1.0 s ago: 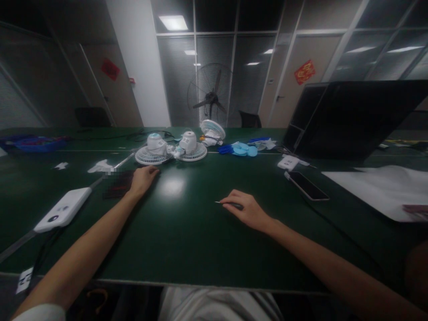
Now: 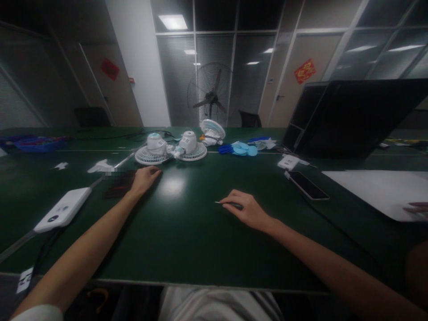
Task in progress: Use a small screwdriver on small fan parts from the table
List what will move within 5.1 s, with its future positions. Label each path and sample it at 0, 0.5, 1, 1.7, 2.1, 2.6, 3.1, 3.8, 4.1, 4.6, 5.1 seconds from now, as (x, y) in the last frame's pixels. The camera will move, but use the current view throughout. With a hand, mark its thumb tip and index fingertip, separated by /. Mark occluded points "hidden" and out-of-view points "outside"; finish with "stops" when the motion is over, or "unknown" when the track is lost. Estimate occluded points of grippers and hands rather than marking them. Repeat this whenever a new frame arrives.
small black plastic housing: (158, 172) (202, 200) (203, 203) (171, 175) (152, 171) (152, 171) (152, 171) (152, 171) (154, 172) (201, 199) (204, 202)
left hand: (161, 172)/(161, 172) (210, 207)/(213, 203) (212, 210)/(215, 207) (174, 177)/(175, 174) (181, 181)/(185, 175) (203, 195)/(205, 195) (152, 170)/(152, 169) (148, 170)/(147, 170) (156, 172)/(155, 172) (209, 205)/(211, 201) (213, 209)/(217, 205)

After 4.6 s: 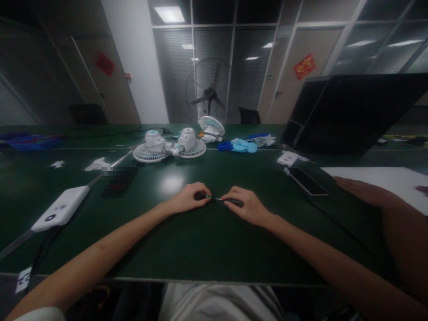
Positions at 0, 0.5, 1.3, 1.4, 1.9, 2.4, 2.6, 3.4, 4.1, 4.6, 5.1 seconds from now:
small black plastic housing: (201, 196) (204, 200) (200, 200) (201, 201) (175, 174) (163, 169) (163, 169) (165, 168) (203, 200) (205, 203) (201, 199)
left hand: (210, 201)/(212, 198) (213, 206)/(217, 202) (202, 208)/(210, 199) (204, 206)/(211, 201) (173, 176)/(177, 172) (157, 170)/(162, 164) (159, 166)/(162, 165) (163, 170)/(167, 167) (210, 206)/(216, 202) (212, 210)/(217, 202) (205, 205)/(213, 199)

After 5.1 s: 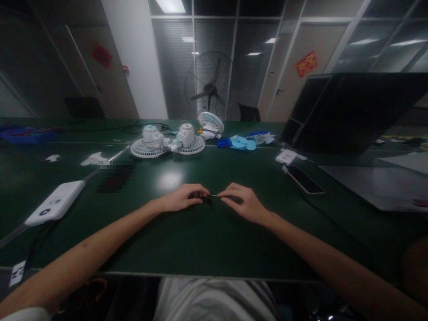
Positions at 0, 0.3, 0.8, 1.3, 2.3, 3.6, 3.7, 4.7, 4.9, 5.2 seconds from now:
small black-handled screwdriver: (231, 198) (231, 198) (230, 191) (228, 179) (226, 174) (221, 176) (221, 176) (217, 177) (216, 179) (214, 177)
small black plastic housing: (198, 195) (171, 171) (166, 168) (167, 163) (171, 163) (180, 174) (185, 177) (195, 185) stops
small green circuit board: (205, 196) (194, 186) (180, 173) (168, 162) (175, 162) (184, 173) (189, 176) (201, 184) stops
left hand: (202, 202)/(210, 196) (172, 173)/(176, 170) (162, 171)/(170, 165) (162, 161)/(164, 161) (176, 164)/(174, 162) (184, 172)/(185, 171) (188, 175)/(190, 173) (200, 184)/(203, 181) stops
right hand: (224, 200)/(218, 196) (225, 200)/(219, 197) (226, 194)/(221, 187) (222, 180)/(219, 177) (220, 176)/(218, 172) unknown

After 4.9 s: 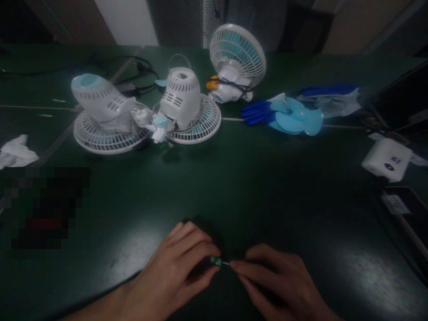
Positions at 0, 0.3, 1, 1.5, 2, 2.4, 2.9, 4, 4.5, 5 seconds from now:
small black-handled screwdriver: (259, 284) (256, 283) (269, 278) (268, 273) stops
small black plastic housing: (204, 264) (206, 265) (183, 222) (140, 168) hidden hidden hidden (142, 163) stops
small green circuit board: (215, 261) (217, 263) (192, 229) hidden hidden hidden hidden hidden hidden hidden
left hand: (215, 263)/(222, 260) (216, 266)/(223, 262) (183, 227)/(198, 216) (136, 174)/(139, 162) (131, 170)/(135, 158) (135, 170)/(138, 159) (135, 170)/(137, 159) (140, 172)/(143, 157) (138, 170)/(140, 157) (135, 169)/(133, 161)
right hand: (251, 274)/(235, 267) (249, 280)/(229, 270) (257, 270)/(244, 259) (256, 265)/(244, 254) (256, 263)/(244, 251) (255, 262)/(244, 250) (255, 264)/(243, 252) (252, 264)/(242, 254) stops

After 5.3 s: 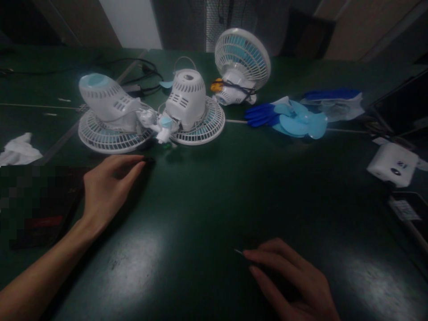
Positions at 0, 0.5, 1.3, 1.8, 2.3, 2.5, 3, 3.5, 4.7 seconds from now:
small black-handled screwdriver: (274, 277) (273, 278) (275, 280) (274, 280) (273, 280) (274, 281) (267, 296) (263, 292) (259, 275)
small black plastic housing: (148, 162) (147, 163) (150, 169) (151, 172) (150, 173) (154, 178) (209, 259) (211, 262) (215, 272)
small green circuit board: hidden hidden hidden hidden hidden hidden (215, 259) (218, 264) (233, 257)
left hand: (144, 165)/(142, 158) (147, 166)/(145, 158) (153, 175)/(155, 168) (158, 172)/(153, 170) (158, 170)/(153, 171) (162, 179)/(163, 175) (211, 266)/(233, 243) (215, 273)/(234, 243) (220, 286)/(232, 261)
right hand: (257, 270)/(246, 257) (255, 269)/(245, 258) (256, 272)/(246, 258) (257, 272)/(246, 260) (256, 270)/(245, 260) (256, 271)/(244, 260) (257, 280)/(242, 277) (252, 278)/(235, 275) (255, 270)/(240, 255)

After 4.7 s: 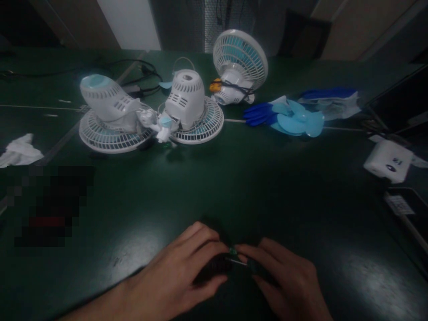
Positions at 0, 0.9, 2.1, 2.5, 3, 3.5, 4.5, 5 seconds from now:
small black-handled screwdriver: (258, 269) (258, 277) (260, 274) (257, 269) (259, 271) (253, 270) (259, 271) (285, 248)
small black plastic housing: (215, 267) (150, 176) hidden hidden hidden hidden hidden hidden
small black plastic housing: hidden hidden (151, 144) (197, 243) (208, 247) (208, 246) (225, 267) (213, 248)
small green circuit board: hidden hidden hidden (208, 238) (218, 247) (217, 246) (258, 250) (259, 229)
left hand: (220, 280)/(231, 256) (156, 179)/(153, 173) (155, 145)/(153, 142) (203, 244)/(213, 239) (214, 249)/(225, 247) (211, 249)/(224, 250) (223, 277)/(238, 278) (216, 252)/(226, 246)
right hand: (254, 265)/(240, 250) (263, 270)/(239, 256) (252, 263)/(240, 254) (246, 265)/(242, 261) (250, 266)/(242, 265) (246, 267)/(236, 261) (249, 266)/(242, 268) (268, 240)/(267, 226)

